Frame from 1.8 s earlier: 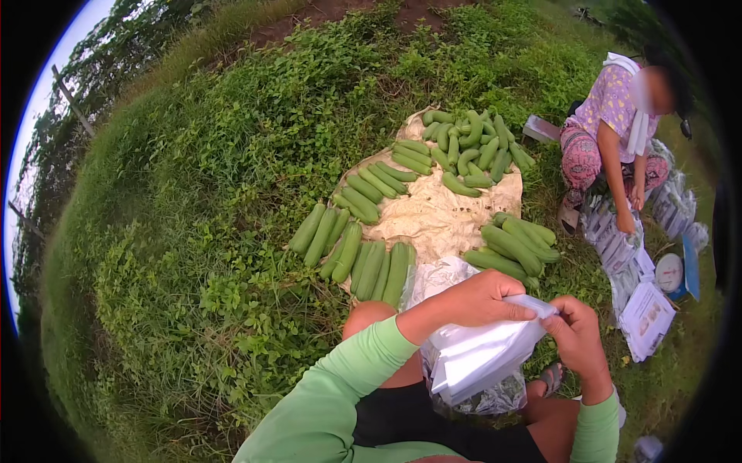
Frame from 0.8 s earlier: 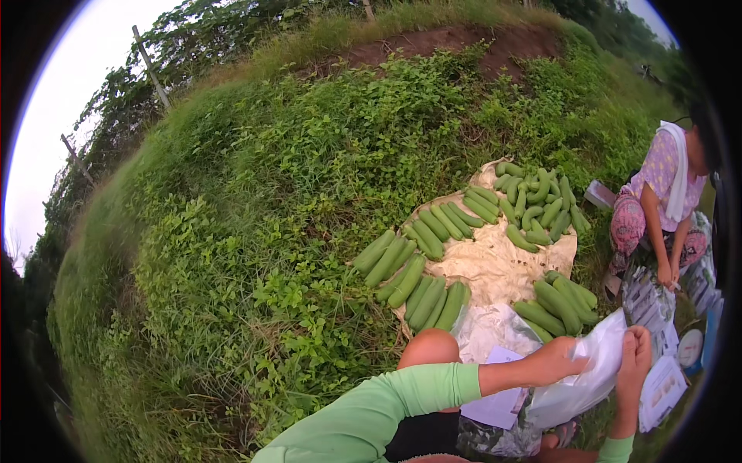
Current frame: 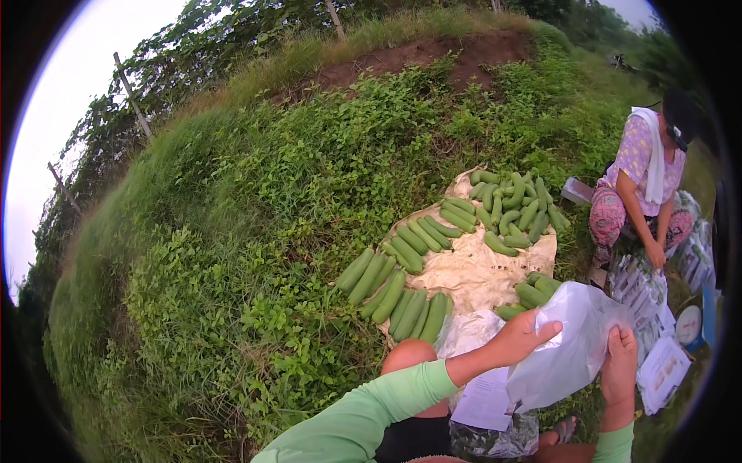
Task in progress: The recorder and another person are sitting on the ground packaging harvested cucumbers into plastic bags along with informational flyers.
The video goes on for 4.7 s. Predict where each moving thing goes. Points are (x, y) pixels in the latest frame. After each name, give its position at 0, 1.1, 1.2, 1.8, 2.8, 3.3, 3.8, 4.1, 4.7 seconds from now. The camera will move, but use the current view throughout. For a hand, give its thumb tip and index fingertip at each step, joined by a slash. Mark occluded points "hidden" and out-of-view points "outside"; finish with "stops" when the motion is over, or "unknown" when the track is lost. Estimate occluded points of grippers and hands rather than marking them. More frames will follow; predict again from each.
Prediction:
stack of whitish plastic bags: (566, 345) (586, 343) (586, 344) (589, 326) (581, 346) (561, 371) (505, 338) (419, 301) (548, 365)
clear plastic bag: hidden (618, 342) (618, 342) (587, 344) (606, 350) (597, 351) (572, 386) (574, 366) (587, 355)
left hand: (561, 325)/(563, 323) (539, 337)/(536, 328) (539, 334)/(537, 326) (547, 319)/(547, 317) (515, 356)/(556, 337) (520, 358)/(543, 349) (458, 261)/(470, 258) (374, 247)/(386, 229) (528, 351)/(547, 353)
right hand: (616, 325)/(607, 324) (647, 330)/(637, 316) (646, 336)/(637, 315) (599, 338)/(586, 338) (633, 317)/(626, 323) (629, 323)/(624, 331) (626, 339)/(626, 347) (648, 371)/(648, 376) (604, 304)/(600, 299)

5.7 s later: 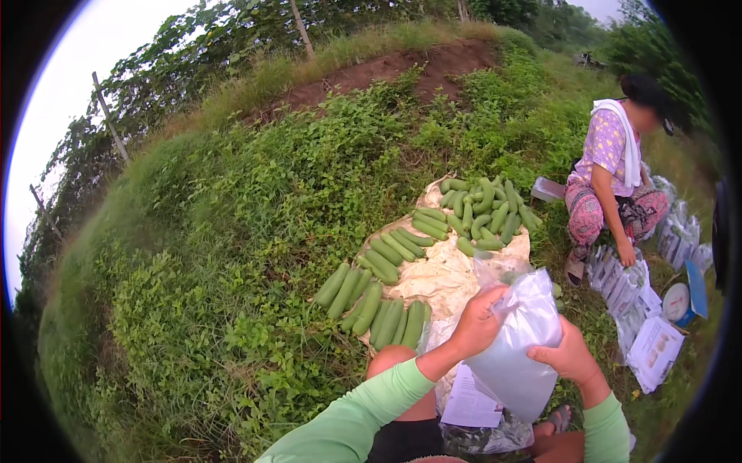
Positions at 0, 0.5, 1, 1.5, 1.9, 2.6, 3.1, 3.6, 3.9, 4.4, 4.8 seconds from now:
stack of whitish plastic bags: (519, 345) (607, 330) (612, 411) (600, 401) stops
clear plastic bag: (496, 275) (486, 279) (464, 299) (501, 320) (516, 327) (527, 314) (535, 316) (540, 330) (536, 321) (530, 328) (518, 341)
left hand: (513, 308)/(517, 297) (484, 287)/(478, 267) (456, 281)/(455, 266) (504, 316)/(490, 261) (507, 317)/(496, 261) (487, 274)/(485, 274) (489, 273)/(492, 277) (497, 280)/(498, 285) (485, 271)/(488, 283) (478, 274)/(478, 279) (467, 273)/(468, 279)
right hand: (531, 350)/(540, 316) (600, 316)/(601, 312) (632, 414)/(632, 413) (595, 383)/(604, 365) (534, 332)/(533, 324) (562, 315)/(565, 320) (578, 312)/(581, 323) (583, 315)/(583, 317) (589, 309)/(589, 309) (569, 332)/(571, 336) (541, 347)/(545, 348)

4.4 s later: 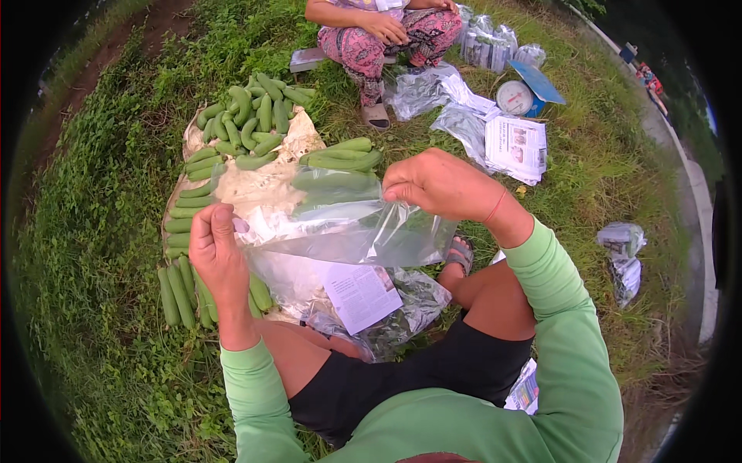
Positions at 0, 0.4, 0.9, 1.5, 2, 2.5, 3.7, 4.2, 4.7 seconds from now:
clear plastic bag: (330, 220) (332, 241) (341, 223) (328, 209) (393, 210) (365, 199) (358, 211) (375, 213) (408, 224)
left hand: (221, 207)/(231, 211) (213, 214)/(222, 218) (330, 237)/(316, 228) (233, 215)/(243, 211) (394, 274)/(383, 262) (265, 204)/(266, 209) (271, 205)/(288, 218) (298, 208)/(314, 225) (399, 263)/(394, 274)
right hand: (389, 193)/(396, 193) (365, 228)/(374, 223) (345, 218)/(359, 231) (390, 191)/(407, 193) (461, 131)/(452, 129) (413, 146)/(418, 154) (389, 156)/(391, 166) (405, 163)/(411, 177) (423, 157)/(432, 172)

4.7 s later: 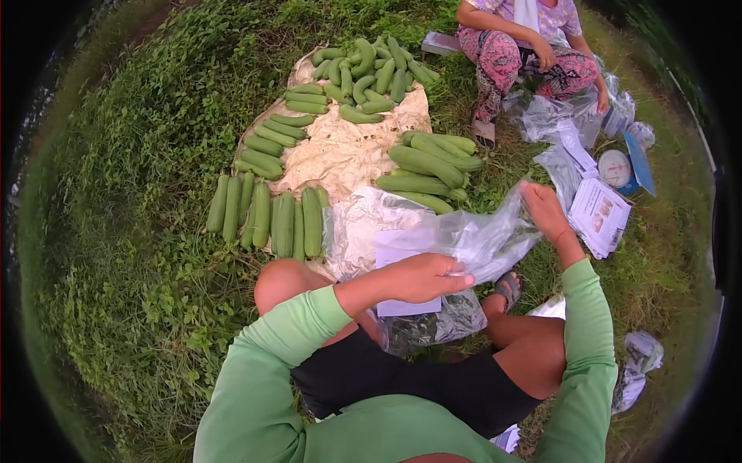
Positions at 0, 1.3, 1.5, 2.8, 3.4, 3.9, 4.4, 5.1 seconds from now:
clear plastic bag: (487, 241) (486, 250) (482, 251) hidden (419, 155) (361, 232) (391, 218) (416, 168)
left hand: (470, 274)/(457, 281) (464, 301)/(460, 300) (466, 296)/(460, 298) unknown

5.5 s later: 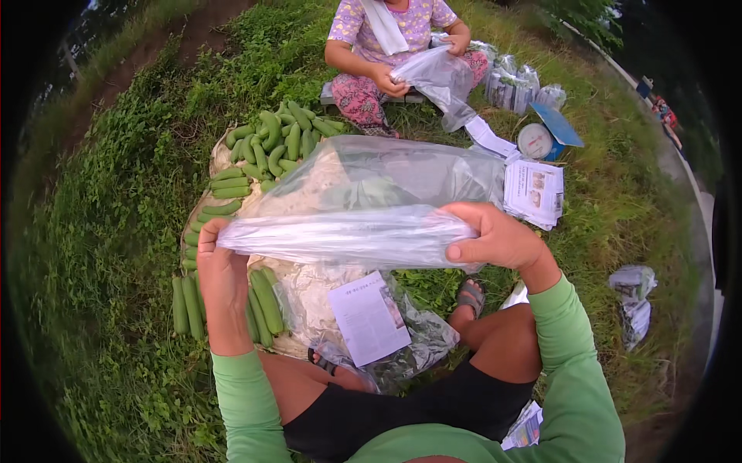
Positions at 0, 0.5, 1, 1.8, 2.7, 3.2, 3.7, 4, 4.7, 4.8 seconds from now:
clear plastic bag: (365, 208) (383, 217) (360, 226) (374, 209) (373, 233) (387, 243) (402, 231) (402, 236) (409, 251) (406, 255)
left hand: (249, 234)/(243, 218) (270, 241)/(257, 217) (255, 223)/(257, 220) (238, 215)/(250, 215) (268, 250)/(261, 253) (321, 270)/(315, 261) (325, 259)/(312, 243) (317, 255)/(327, 243) (349, 259)/(329, 248) (339, 273)/(322, 259)
right hand: (453, 245)/(434, 221) (494, 187)/(480, 178) (467, 186)/(450, 182) (485, 175)/(468, 174) (454, 215)/(438, 198) (456, 211)/(453, 190) (479, 208)/(480, 184) (476, 208)/(473, 194) (468, 236)/(477, 218) (473, 224)/(477, 215)

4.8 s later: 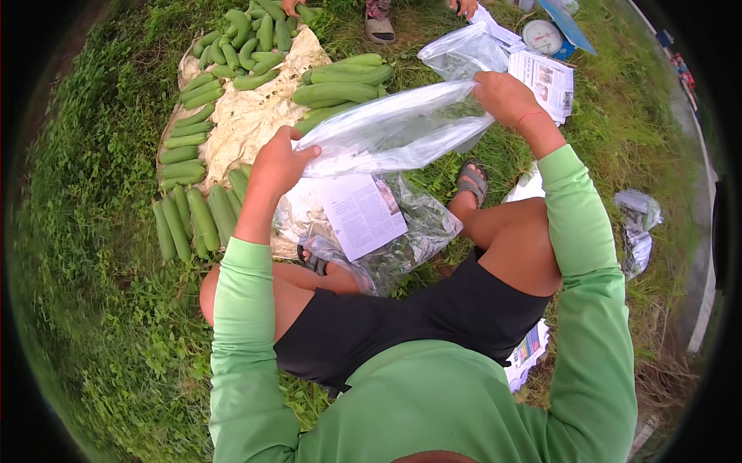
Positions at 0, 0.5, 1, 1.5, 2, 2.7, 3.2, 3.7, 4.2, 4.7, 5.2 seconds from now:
clear plastic bag: (394, 127) (387, 132) (452, 116) (455, 142) (452, 117) (443, 134) stops
left hand: (315, 150)/(295, 139) (301, 175)/(294, 162) (323, 157)/(315, 132) (303, 177)/(296, 149) (220, 165)/(208, 142) (190, 189)/(176, 170) (198, 185)/(183, 166) (199, 181)/(184, 162) (208, 179)/(195, 161) (188, 180)/(176, 168) (168, 168)/(161, 163)
right hand: (473, 91)/(478, 84) (481, 95)/(481, 94) (527, 114)/(525, 111) (514, 112)/(515, 115) (535, 139)/(527, 126) (499, 124)/(499, 116) (497, 126)/(497, 118) (494, 125)/(495, 118) (438, 130)/(435, 120) (450, 122)/(449, 113) (455, 121)/(454, 111)

